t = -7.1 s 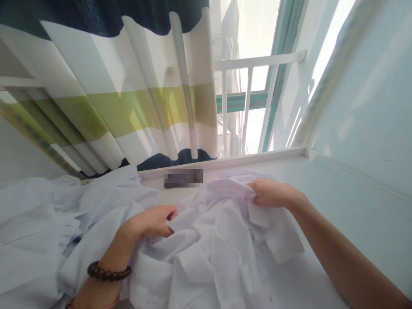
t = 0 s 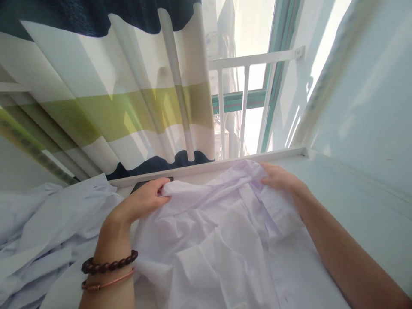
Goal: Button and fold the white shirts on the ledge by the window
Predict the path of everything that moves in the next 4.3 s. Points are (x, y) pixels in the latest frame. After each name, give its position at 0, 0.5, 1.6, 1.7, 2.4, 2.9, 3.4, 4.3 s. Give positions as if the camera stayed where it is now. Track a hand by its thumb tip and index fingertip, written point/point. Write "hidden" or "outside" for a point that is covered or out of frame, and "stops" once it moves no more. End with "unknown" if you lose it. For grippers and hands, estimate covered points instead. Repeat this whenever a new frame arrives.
white shirt: (229, 236) (238, 228) (236, 237) (232, 230) (225, 234) (224, 227) (234, 234) (240, 250)

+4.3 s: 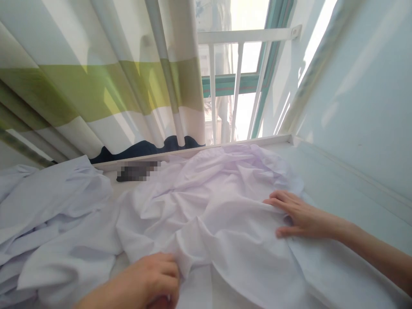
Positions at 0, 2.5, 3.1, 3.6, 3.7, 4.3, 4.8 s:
white shirt: (222, 223) (223, 207) (218, 204) (217, 205) (217, 206) (217, 205) (216, 202)
right hand: (278, 230)/(265, 206) (240, 149)/(242, 149) (238, 151)/(237, 151) (244, 139)/(248, 128) (246, 135)/(247, 125) (250, 133)/(245, 125) (249, 138)/(243, 138)

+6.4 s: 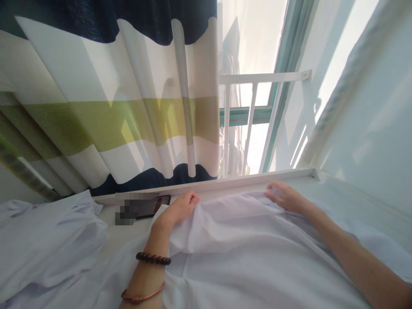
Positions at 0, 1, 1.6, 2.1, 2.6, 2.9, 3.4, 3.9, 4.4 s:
white shirt: (241, 257) (246, 247) (241, 251) (237, 246) (238, 255) (240, 265) (234, 270) (249, 270) (249, 257)
left hand: (196, 198)/(197, 203) (194, 187)/(185, 192) (222, 201)/(216, 185) (206, 198)/(203, 183) (203, 207)/(202, 193) (208, 235)/(206, 216) (159, 223)/(159, 216) (211, 242)/(215, 228) (204, 218)/(200, 208)
right hand: (266, 192)/(266, 192) (264, 170)/(265, 173) (234, 191)/(236, 180) (254, 184)/(257, 173) (257, 189)/(266, 183) (259, 191)/(265, 184) (252, 198)/(254, 189) (224, 199)/(221, 211) (269, 190)/(272, 187)

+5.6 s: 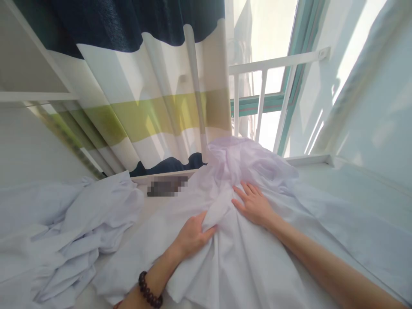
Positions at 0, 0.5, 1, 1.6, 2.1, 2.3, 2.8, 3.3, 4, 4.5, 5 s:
white shirt: (241, 227) (245, 231) (246, 226) (240, 217) (246, 230) (246, 228) (251, 227) (255, 226) (264, 232) (260, 231) (259, 231)
left hand: (217, 224)/(218, 219) (204, 235)/(204, 210) (230, 237)/(230, 207) (223, 190)/(220, 179) (196, 223)/(189, 224) (205, 210)/(204, 209) (193, 195)/(195, 194) (212, 215)/(197, 191) (233, 254)/(242, 260) (237, 255)/(245, 258) (238, 245)/(240, 244)
right hand: (232, 200)/(233, 187) (283, 201)/(286, 188) (264, 187)/(271, 180) (257, 180)/(264, 174) (335, 219)/(347, 227) (299, 207)/(303, 209) (301, 205)/(313, 211) (294, 224)/(316, 231) (298, 217)/(322, 225) (263, 267)/(263, 256) (271, 277)/(279, 271)

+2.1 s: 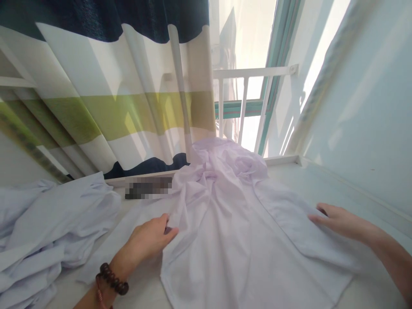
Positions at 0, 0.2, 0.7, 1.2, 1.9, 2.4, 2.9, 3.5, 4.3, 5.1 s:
white shirt: (229, 227) (228, 225) (233, 225) (236, 223) (243, 227) (240, 227) (239, 227) stops
left hand: (179, 225)/(171, 228) (189, 211)/(188, 210) (176, 197)/(179, 196) (195, 215)/(180, 193) (215, 252)/(223, 257) (219, 252)/(226, 254) (220, 243)/(222, 242) (220, 240)/(220, 244) (213, 233)/(213, 225) (214, 264)/(221, 268)
right hand: (302, 211)/(311, 218) (273, 203)/(277, 205) (275, 201)/(285, 205) (269, 218)/(286, 222) (272, 211)/(291, 217) (242, 260)/(242, 250) (249, 268)/(256, 262) (239, 241)/(240, 244) (247, 281)/(239, 281) (244, 273)/(244, 282)

